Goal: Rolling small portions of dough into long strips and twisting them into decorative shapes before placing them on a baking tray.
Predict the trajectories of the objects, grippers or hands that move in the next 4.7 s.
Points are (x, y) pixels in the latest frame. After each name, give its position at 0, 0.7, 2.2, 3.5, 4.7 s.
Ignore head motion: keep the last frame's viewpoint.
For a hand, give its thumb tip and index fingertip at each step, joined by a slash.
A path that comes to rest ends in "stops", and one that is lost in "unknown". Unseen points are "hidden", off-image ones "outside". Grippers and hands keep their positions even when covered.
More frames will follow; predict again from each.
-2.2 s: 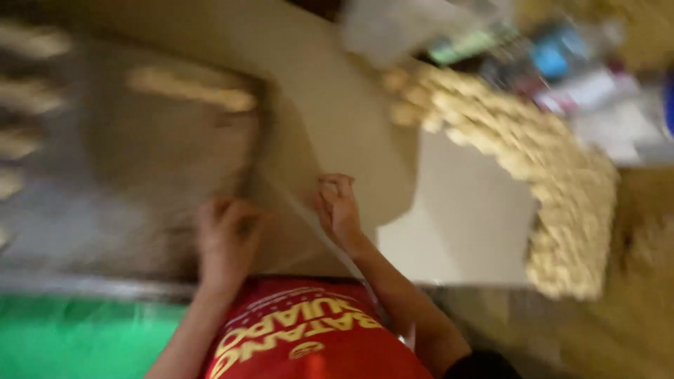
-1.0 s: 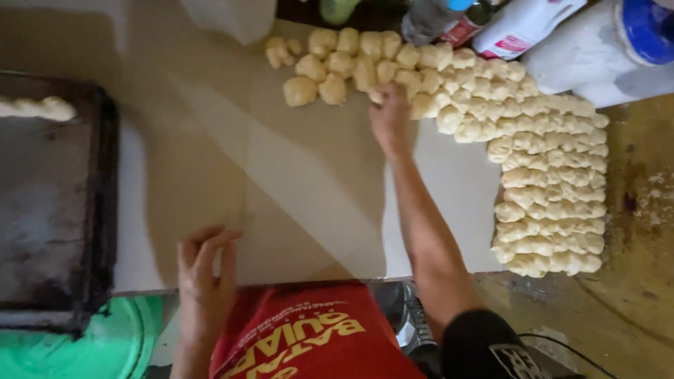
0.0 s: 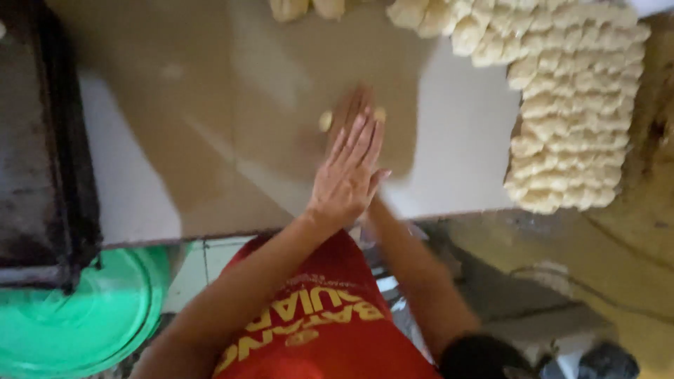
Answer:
pale yellow dough piece: (353, 118) (366, 137) (374, 174) (376, 158) (371, 133)
left hand: (386, 167)/(379, 124) (337, 134)/(331, 102) (341, 173)/(319, 142) (335, 149)/(301, 123) (341, 136)/(319, 99)
right hand: (332, 153)/(351, 108) (393, 150)/(398, 130) (418, 189)/(438, 160) (407, 166)/(452, 138) (411, 149)/(460, 114)

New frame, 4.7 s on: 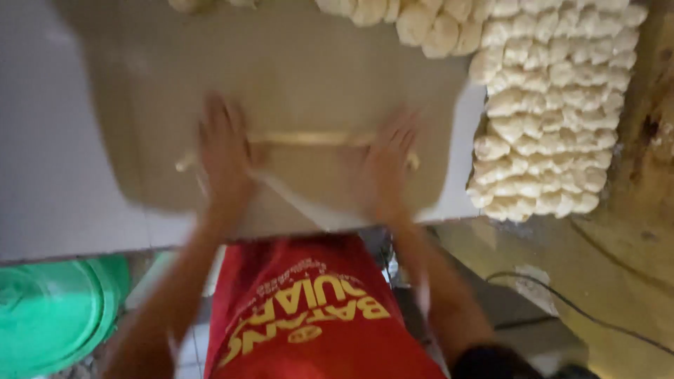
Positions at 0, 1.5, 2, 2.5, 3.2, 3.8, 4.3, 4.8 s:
pale yellow dough piece: (300, 138) (296, 183) (297, 168) (306, 166) (318, 131) (325, 189) (316, 199) (285, 186)
left hand: (264, 142)/(232, 100) (216, 173)/(197, 136) (291, 192)/(292, 163) (297, 172)/(273, 130) (207, 135)/(177, 99) (331, 197)/(326, 181) (309, 226)/(287, 210) (241, 187)/(220, 188)
right hand: (354, 154)/(404, 116) (380, 181)/(419, 153) (343, 221)/(365, 183) (356, 193)/(402, 154) (429, 130)/(468, 104) (449, 198)/(458, 192) (411, 174)/(423, 164) (334, 177)/(340, 160)

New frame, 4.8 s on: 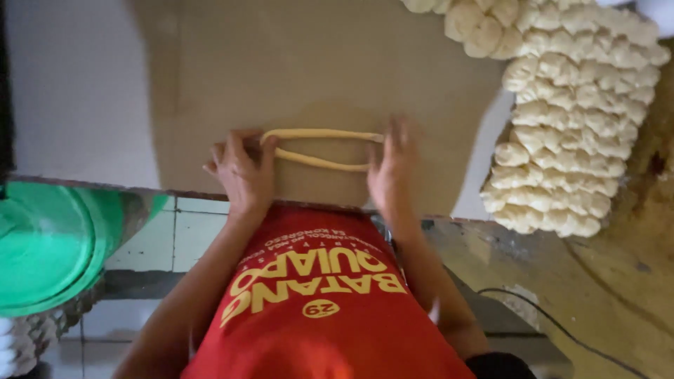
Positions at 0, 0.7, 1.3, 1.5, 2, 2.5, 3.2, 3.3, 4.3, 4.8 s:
pale yellow dough piece: (319, 145) (314, 80) (335, 43) (348, 24) (361, 42) (343, 33) (352, 38) (348, 35) outside outside
left hand: (277, 139)/(257, 136) (288, 15)/(274, 10) outside outside (397, 49)/(389, 40) (396, 29)/(385, 26) (323, 40)/(320, 22) (323, 41)/(320, 33) outside unknown
right hand: (367, 147)/(376, 130) (317, 100)/(347, 52) (326, 70)/(362, 29) (358, 22)/outside (410, 62)/(415, 56) (383, 55)/(381, 47) (388, 40)/(398, 35) (386, 38)/(397, 31) outside (291, 74)/(302, 58)

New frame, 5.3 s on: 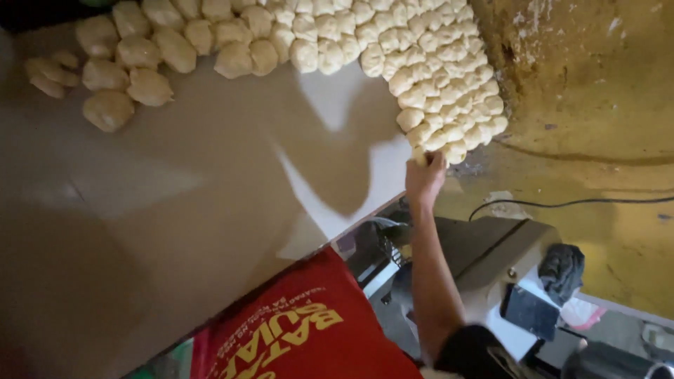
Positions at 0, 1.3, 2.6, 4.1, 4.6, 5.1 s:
pale yellow dough piece: (420, 157) (280, 145) (271, 178) (263, 177) (279, 206) (288, 229)
right hand: (411, 164)/(424, 157) (260, 148)/(253, 115) (278, 147)/(280, 105) (306, 166)/(303, 136) (268, 191)/(273, 152) (338, 209)/(347, 171)

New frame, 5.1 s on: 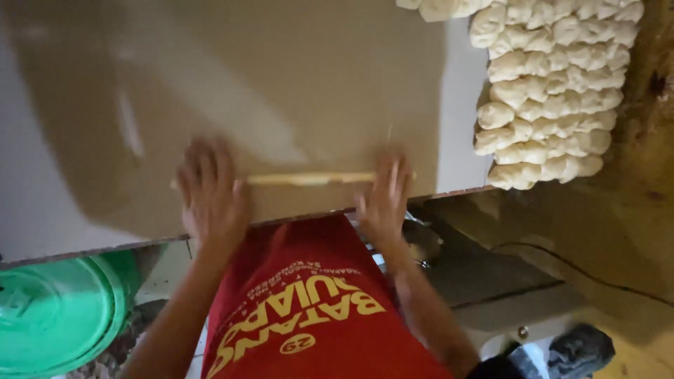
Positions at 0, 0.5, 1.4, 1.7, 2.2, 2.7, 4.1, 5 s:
pale yellow dough piece: (295, 179) (296, 165) (299, 102) (294, 157) (302, 120) (303, 102) (305, 133) (306, 145)
left hand: (246, 174)/(223, 136) (210, 166)/(196, 140) (224, 83)/(179, 39) (215, 172)/(190, 139) (291, 118)/(276, 79) (220, 76)/(183, 39) (192, 117)/(167, 80) (207, 137)/(175, 102)
right hand: (358, 182)/(387, 143) (372, 176)/(397, 141) (381, 90)/(438, 48) (380, 175)/(405, 137) (310, 131)/(328, 104) (390, 63)/(444, 39) (410, 119)/(456, 97) (402, 123)/(437, 91)

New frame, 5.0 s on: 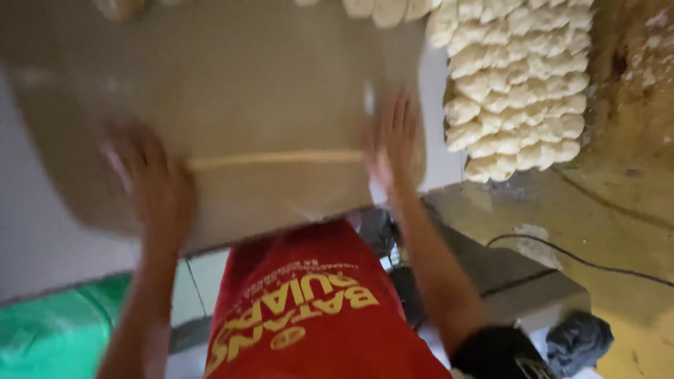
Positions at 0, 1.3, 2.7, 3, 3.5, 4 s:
pale yellow dough piece: (274, 158) (306, 191) (248, 123) (242, 98) (251, 58) (279, 68)
left hand: (174, 161)/(141, 131) (300, 233)/(283, 205) (207, 77)/(192, 76) (191, 37)/(167, 29) outside (321, 62)/(309, 55)
right hand: (368, 127)/(395, 93) (446, 136)/(455, 124) (269, 108)/(273, 66) (253, 108)/(263, 70) (267, 70)/(289, 21) (332, 78)/(340, 70)

